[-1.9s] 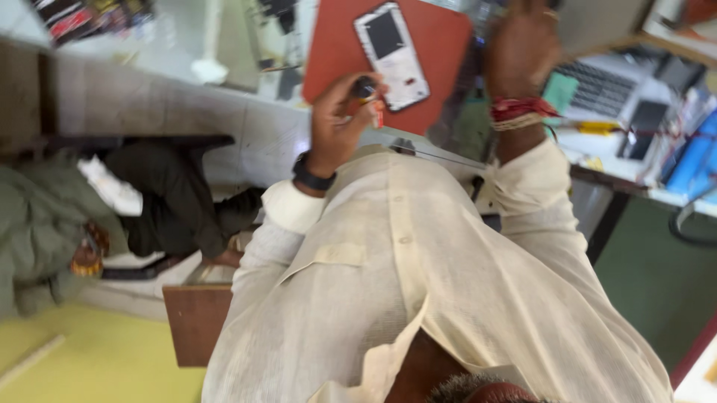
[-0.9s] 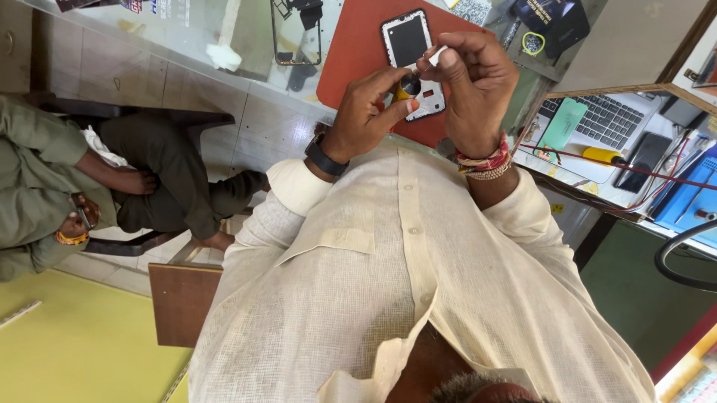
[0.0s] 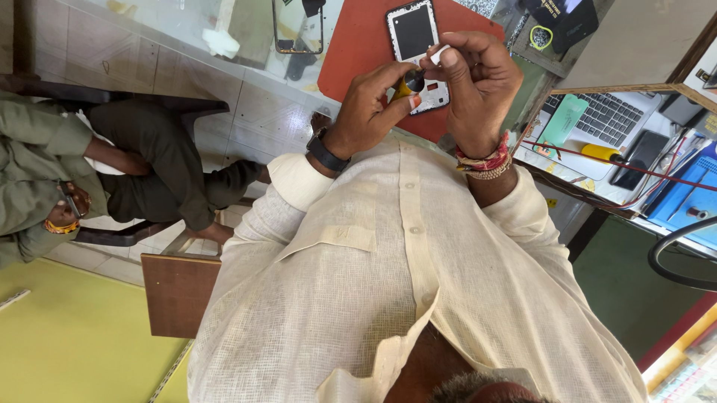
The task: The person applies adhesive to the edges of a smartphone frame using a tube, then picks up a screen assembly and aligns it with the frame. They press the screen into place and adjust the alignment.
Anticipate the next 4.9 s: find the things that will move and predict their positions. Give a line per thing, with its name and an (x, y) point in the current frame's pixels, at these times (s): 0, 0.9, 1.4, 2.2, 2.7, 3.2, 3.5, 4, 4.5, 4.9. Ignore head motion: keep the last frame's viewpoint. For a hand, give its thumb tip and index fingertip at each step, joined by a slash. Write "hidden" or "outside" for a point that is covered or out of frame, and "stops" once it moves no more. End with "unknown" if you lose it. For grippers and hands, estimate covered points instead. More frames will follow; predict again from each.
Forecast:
adhesive tube: (406, 86) (403, 89) (408, 100) (488, 43) (533, 11) (540, 34) stops
small white tube cap: (439, 54) (434, 77) (431, 95) (503, 11) outside hidden hidden hidden hidden hidden
left hand: (416, 99)/(419, 68) (416, 100)/(414, 75) (416, 109)/(417, 80) (287, 58)/(362, 16) (331, 85)/(353, 6) (298, 68)/(315, 12) (333, 79)/(333, 13) unknown
right hand: (450, 54)/(448, 38) (434, 68)/(438, 67) (427, 80)/(453, 99) (466, 41)/(480, 5) (521, 18)/outside (338, 104)/(340, 87) (361, 75)/(361, 73) (364, 77)/(357, 66) (359, 83)/(353, 77) (355, 80)/(350, 69)

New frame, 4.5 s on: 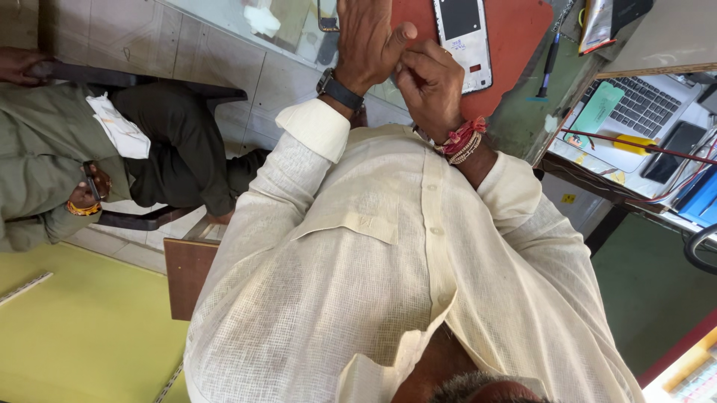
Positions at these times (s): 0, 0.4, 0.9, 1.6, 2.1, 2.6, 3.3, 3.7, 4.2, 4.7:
left hand: (412, 36)/outside (364, 21)/outside (297, 16)/outside (326, 49)/outside (326, 39)/(317, 26) (348, 83)/(347, 67) (333, 107)/(312, 86) (296, 91)/(259, 42) (325, 72)/(282, 14) (323, 78)/(292, 20)
right hand: (405, 66)/(400, 59) (402, 62)/(399, 50) (378, 90)/(384, 49) (592, 82)/(585, 95) (587, 105)/(586, 112) (550, 84)/(576, 79) (535, 73)/(564, 63) (591, 78)/(618, 73) (612, 102)/(628, 95) (634, 102)/(634, 99)

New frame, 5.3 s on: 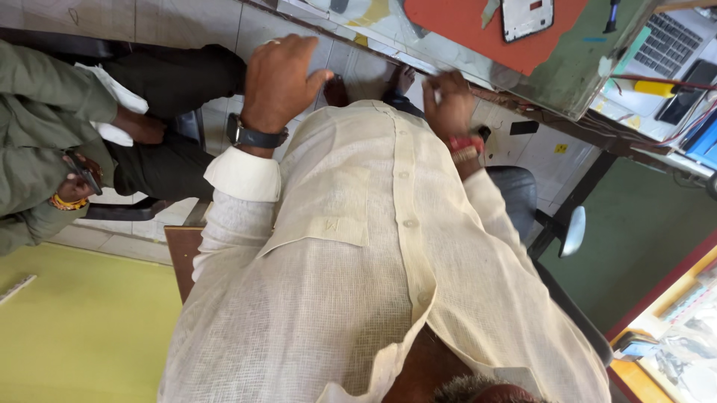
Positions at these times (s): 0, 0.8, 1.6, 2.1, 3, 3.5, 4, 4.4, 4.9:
black screen assembly with orange flex cable: hidden hidden hidden (401, 34) (381, 93) (410, 85) (422, 24) (582, 47) (646, 20)
left hand: (329, 73)/(314, 42) (317, 105)/(304, 72) (331, 113)/(321, 78) (331, 111)/(322, 82) (360, 91)/(361, 91) (385, 55)/(387, 63) (418, 20)/outside outside outside
right hand: (428, 84)/(432, 80) (417, 22)/(427, 7) (421, 21)/(430, 7) (412, 42)/(419, 30) (410, 125)/(405, 103) (447, 98)/(402, 75) (459, 51)/(421, 18) (549, 90)/(559, 38) (623, 61)/outside

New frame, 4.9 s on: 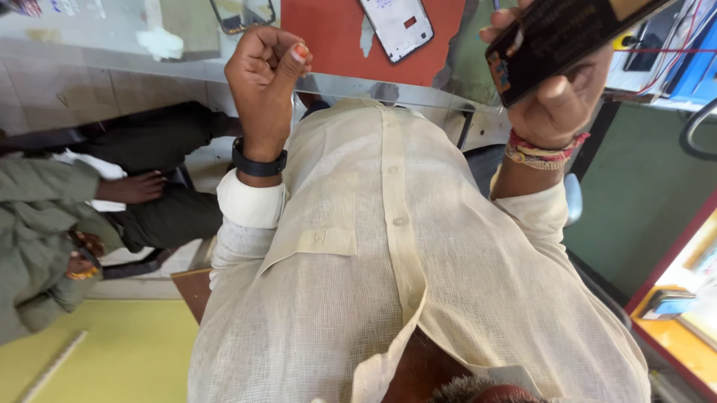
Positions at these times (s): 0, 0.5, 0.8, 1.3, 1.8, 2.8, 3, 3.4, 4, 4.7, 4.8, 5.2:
black screen assembly with orange flex cable: (571, 34) (555, 30) (549, 14) (540, 20) (491, 16) (473, 23) (473, 26) (474, 32) (485, 26) outside outside outside
left hand: (300, 45)/(296, 44) (309, 48)/(303, 50) (312, 50)/(305, 50) (348, 64)/(343, 60) (436, 75)/(446, 64) (435, 65)/(441, 74) (431, 65)/(436, 74) (439, 74)/(437, 84) (421, 75)/(418, 85) (329, 40)/(327, 33) (328, 41)/(324, 23) (307, 36)/(323, 6)
right hand: (555, 85)/(552, 6) (574, 69)/outside (598, 43)/outside (579, 46)/outside (538, 37)/outside (515, 39)/(456, 6) (515, 40)/(458, 10) (514, 42)/(459, 16) (527, 43)/(462, 1) (554, 40)/outside (558, 27)/outside outside

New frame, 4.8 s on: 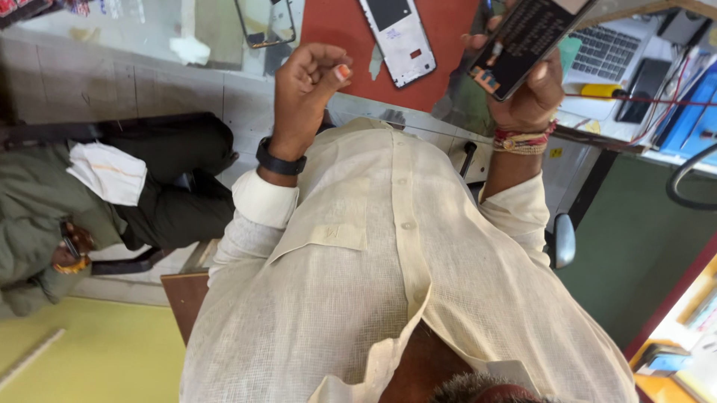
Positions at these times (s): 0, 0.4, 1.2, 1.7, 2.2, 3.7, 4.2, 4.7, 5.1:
silver smartphone frame with black patch: (398, 31) (398, 31) (398, 31) (383, 48) (383, 45) (345, 40) (309, 33) (314, 25) (327, 29)
black screen assembly with orange flex cable: (531, 34) (488, 17) (475, 16) (484, 22) (481, 20) (490, 7) (503, 23) (501, 27) (522, 33)
left hand: (344, 69)/(342, 55) (327, 64)/(342, 42) (300, 60)/(339, 39) (352, 60)/(363, 49) (358, 53)/(360, 37) (332, 65)/(318, 12) (287, 53)/outside (283, 47)/outside (298, 52)/outside
right hand: (541, 71)/(518, 16) (528, 25)/(491, 3) (519, 5)/outside (530, 15)/(481, 3) (531, 16)/(476, 2) (531, 24)/outside (505, 73)/(474, 14) (508, 82)/(476, 19) (520, 90)/(499, 9)

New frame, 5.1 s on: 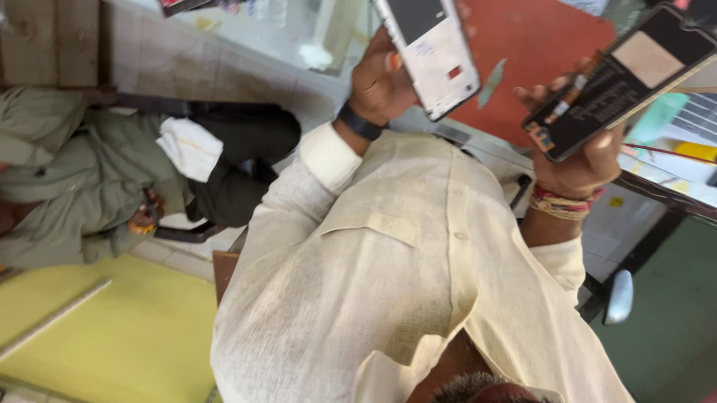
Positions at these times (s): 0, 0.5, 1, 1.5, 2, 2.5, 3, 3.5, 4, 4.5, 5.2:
silver smartphone frame with black patch: (427, 47) (407, 50) (400, 52) (413, 57) (423, 48) (425, 66) (429, 67) (421, 52) (418, 55) (424, 61) (431, 58)
black screen assembly with orange flex cable: (616, 83) (619, 78) (594, 70) (570, 80) (558, 81) (553, 84) (548, 90) (584, 73) (573, 74) (565, 75) (517, 83)
left hand: (395, 63)/(436, 5) (396, 87)/(406, 10) (392, 89)/(387, 18) (404, 90)/(408, 14) (415, 89)/(418, 9) (416, 100)/(423, 21) (418, 104)/(422, 19) (413, 93)/(412, 22) (410, 92)/(413, 20) (414, 82)/(416, 25) (423, 89)/(424, 15)
right hand: (604, 136)/(595, 57) (590, 136)/(591, 54) (558, 129)/(578, 48) (527, 140)/(559, 69) (518, 145)/(554, 66) (514, 141)/(552, 67) (513, 144)/(541, 73) (620, 111)/(558, 50) (617, 102)/(544, 57) (552, 119)/(539, 71) (491, 134)/(526, 68)

